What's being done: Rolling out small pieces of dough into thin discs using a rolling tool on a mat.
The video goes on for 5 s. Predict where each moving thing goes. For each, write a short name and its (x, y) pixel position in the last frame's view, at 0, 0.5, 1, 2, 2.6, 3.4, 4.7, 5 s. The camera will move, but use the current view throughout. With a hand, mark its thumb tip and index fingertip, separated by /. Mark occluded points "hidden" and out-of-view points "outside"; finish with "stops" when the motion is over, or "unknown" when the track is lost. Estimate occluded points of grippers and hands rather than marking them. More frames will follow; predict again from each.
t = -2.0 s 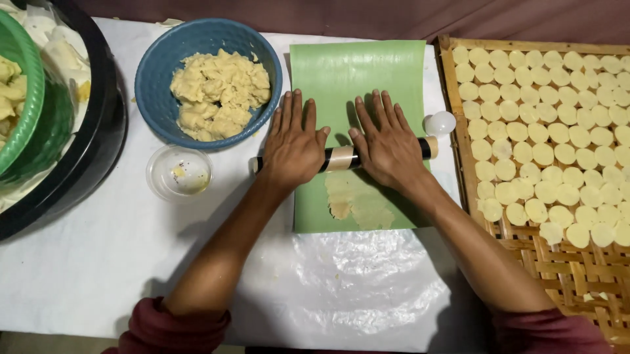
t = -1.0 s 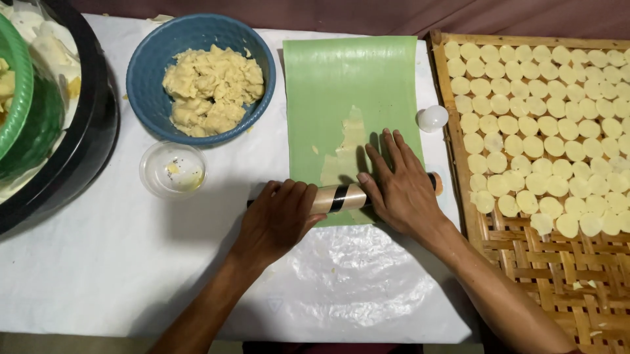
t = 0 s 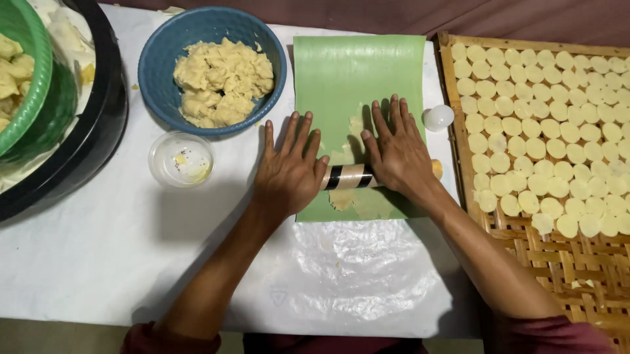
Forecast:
wooden rolling pin with black stripes: (349, 176) (350, 168) (351, 175) (353, 186) (358, 187) (354, 184) (358, 196) (355, 201)
left hand: (328, 161)/(319, 136) (330, 147)/(317, 118) (334, 164)/(318, 132) (331, 184)/(314, 150) (333, 191)/(320, 160) (328, 162)/(311, 131) (337, 196)/(321, 164) (327, 171)/(308, 139)
right hand: (362, 136)/(374, 108) (360, 125)/(373, 97) (361, 145)/(374, 112) (360, 161)/(373, 128) (367, 179)/(385, 142) (364, 145)/(378, 119) (372, 179)/(380, 149) (367, 164)/(385, 131)

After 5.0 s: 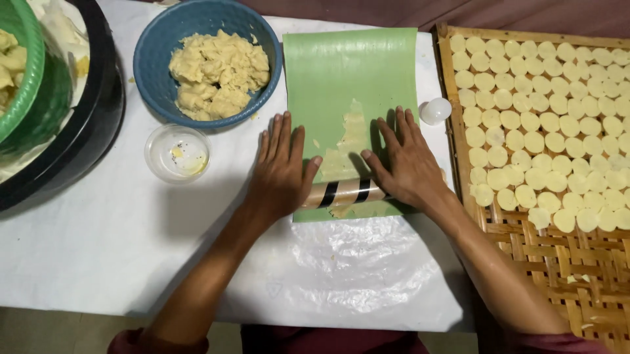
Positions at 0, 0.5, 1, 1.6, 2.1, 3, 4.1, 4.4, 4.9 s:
wooden rolling pin with black stripes: (349, 192) (354, 201) (356, 207) (354, 193) (355, 196) (366, 237) (355, 178) (353, 159) (359, 177)
left hand: (321, 161)/(302, 129) (329, 222)/(327, 189) (330, 226)/(337, 196) (330, 184)/(319, 151) (333, 193)/(318, 156) (307, 261)/(333, 238) (326, 161)/(305, 130) (326, 135)/(306, 102) (339, 173)/(315, 138)
right hand: (362, 155)/(381, 121) (369, 180)/(379, 156) (374, 191)/(381, 173) (367, 158)/(376, 127) (368, 169)/(378, 135) (392, 251)/(396, 218) (366, 155)/(368, 124) (364, 122)/(372, 90) (371, 165)/(386, 128)

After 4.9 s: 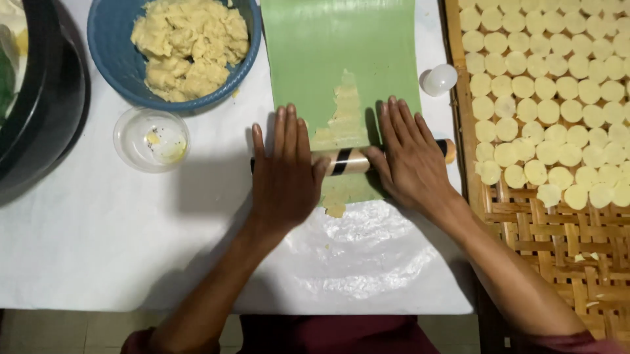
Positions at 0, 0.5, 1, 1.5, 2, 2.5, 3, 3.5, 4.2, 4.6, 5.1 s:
wooden rolling pin with black stripes: (353, 160) (353, 167) (356, 180) (365, 211) (385, 175) (315, 142) (271, 131) (331, 177) (331, 177) (332, 176) (340, 192)
left hand: (330, 157)/(303, 119) (332, 179)/(312, 138) (328, 157)/(305, 120) (339, 225)/(328, 186) (316, 238)/(305, 205) (274, 235)/(270, 207) (248, 230)/(240, 203) (287, 217)/(281, 183) (303, 180)/(277, 149) (304, 178)/(278, 145) (307, 209)/(288, 174)
right hand: (366, 147)/(382, 104) (367, 169)/(389, 120) (365, 142)/(380, 101) (385, 211)/(399, 169) (387, 237)/(388, 220) (327, 224)/(332, 211) (324, 197)/(318, 184) (353, 178)/(352, 164) (326, 149)/(322, 112) (321, 148)/(326, 108) (330, 188)/(340, 142)

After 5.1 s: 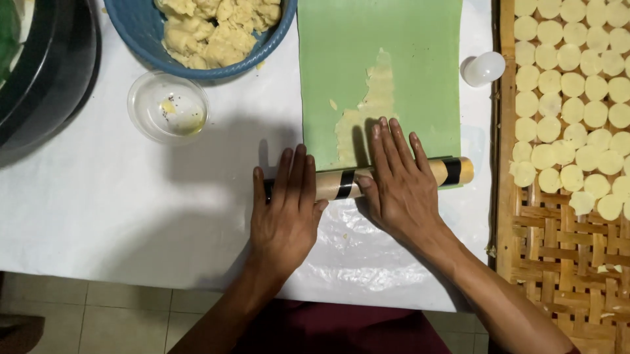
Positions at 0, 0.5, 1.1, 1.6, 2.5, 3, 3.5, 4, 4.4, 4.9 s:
wooden rolling pin with black stripes: (366, 182) (365, 222) (352, 216) (350, 216) (347, 214) (347, 216) (351, 219) (348, 222) (341, 198) (338, 165)
small pinch of yellow dough: hidden hidden hidden hidden hidden outside (316, 170) (310, 174) (309, 169) hidden
left hand: (329, 197)/(313, 158) (305, 235)/(321, 213) (313, 231)/(308, 210) (316, 229)/(311, 207) (316, 227)/(311, 204) (316, 227)/(311, 203) (312, 234)/(308, 211) (309, 232)/(302, 206) (295, 209)/(291, 181) (294, 177)/(298, 145)
right hand: (357, 177)/(371, 128) (367, 232)/(371, 195) (412, 133)/(418, 104) outside (203, 14)/(214, 10) outside (319, 175)/(308, 164) (315, 177)/(320, 175) (318, 175)/(322, 174) (331, 166)/(349, 157)

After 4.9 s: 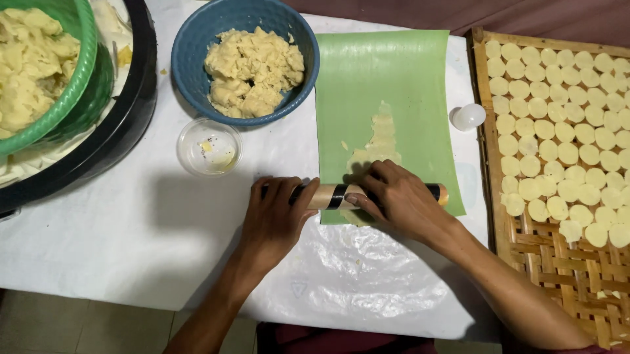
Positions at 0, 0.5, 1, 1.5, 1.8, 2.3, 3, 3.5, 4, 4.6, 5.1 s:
wooden rolling pin with black stripes: (352, 197) (352, 190) (351, 182) (356, 200) (353, 188) (351, 182) (360, 199) (359, 202) (358, 205) (352, 173) (354, 192)
left hand: (314, 208)/(318, 179) (327, 187)/(315, 157) (316, 200)/(313, 160) (319, 215)/(320, 187) (319, 183)/(304, 156) (320, 171)/(303, 142) (332, 208)/(315, 164) (323, 219)/(327, 189) (329, 215)/(326, 181) (324, 168)/(310, 141) (314, 207)/(312, 174)
right hand: (347, 197)/(362, 190) (354, 169)/(354, 140) (366, 146)/(368, 121) (354, 186)/(356, 156) (352, 157)/(354, 128) (352, 147)/(360, 119) (359, 187)/(368, 151) (366, 194)/(370, 167) (363, 192)/(372, 159) (378, 111)/(389, 94) (364, 150)/(371, 133)

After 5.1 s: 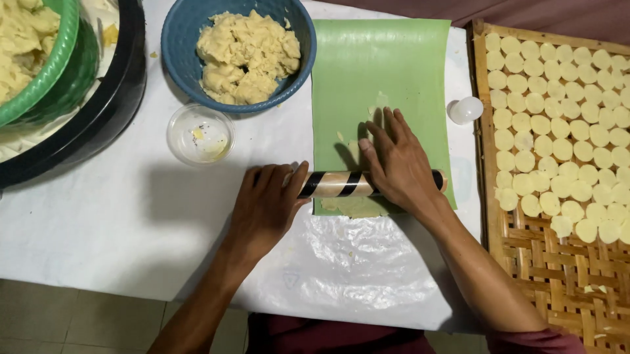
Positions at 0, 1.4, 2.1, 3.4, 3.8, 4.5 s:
wooden rolling pin with black stripes: (348, 184) (356, 222) (349, 184) (353, 195) (355, 196) (353, 177)
left hand: (308, 198)/(307, 165) (291, 228)/(311, 207) (321, 173)/(304, 140) (329, 184)/(312, 148) (332, 193)/(313, 156) (330, 152)/(308, 120)
right hand: (360, 141)/(368, 124) (369, 236)/(372, 208) (358, 170)/(366, 135) (353, 197)/(367, 154) (357, 201)/(367, 161) (356, 158)/(364, 124)

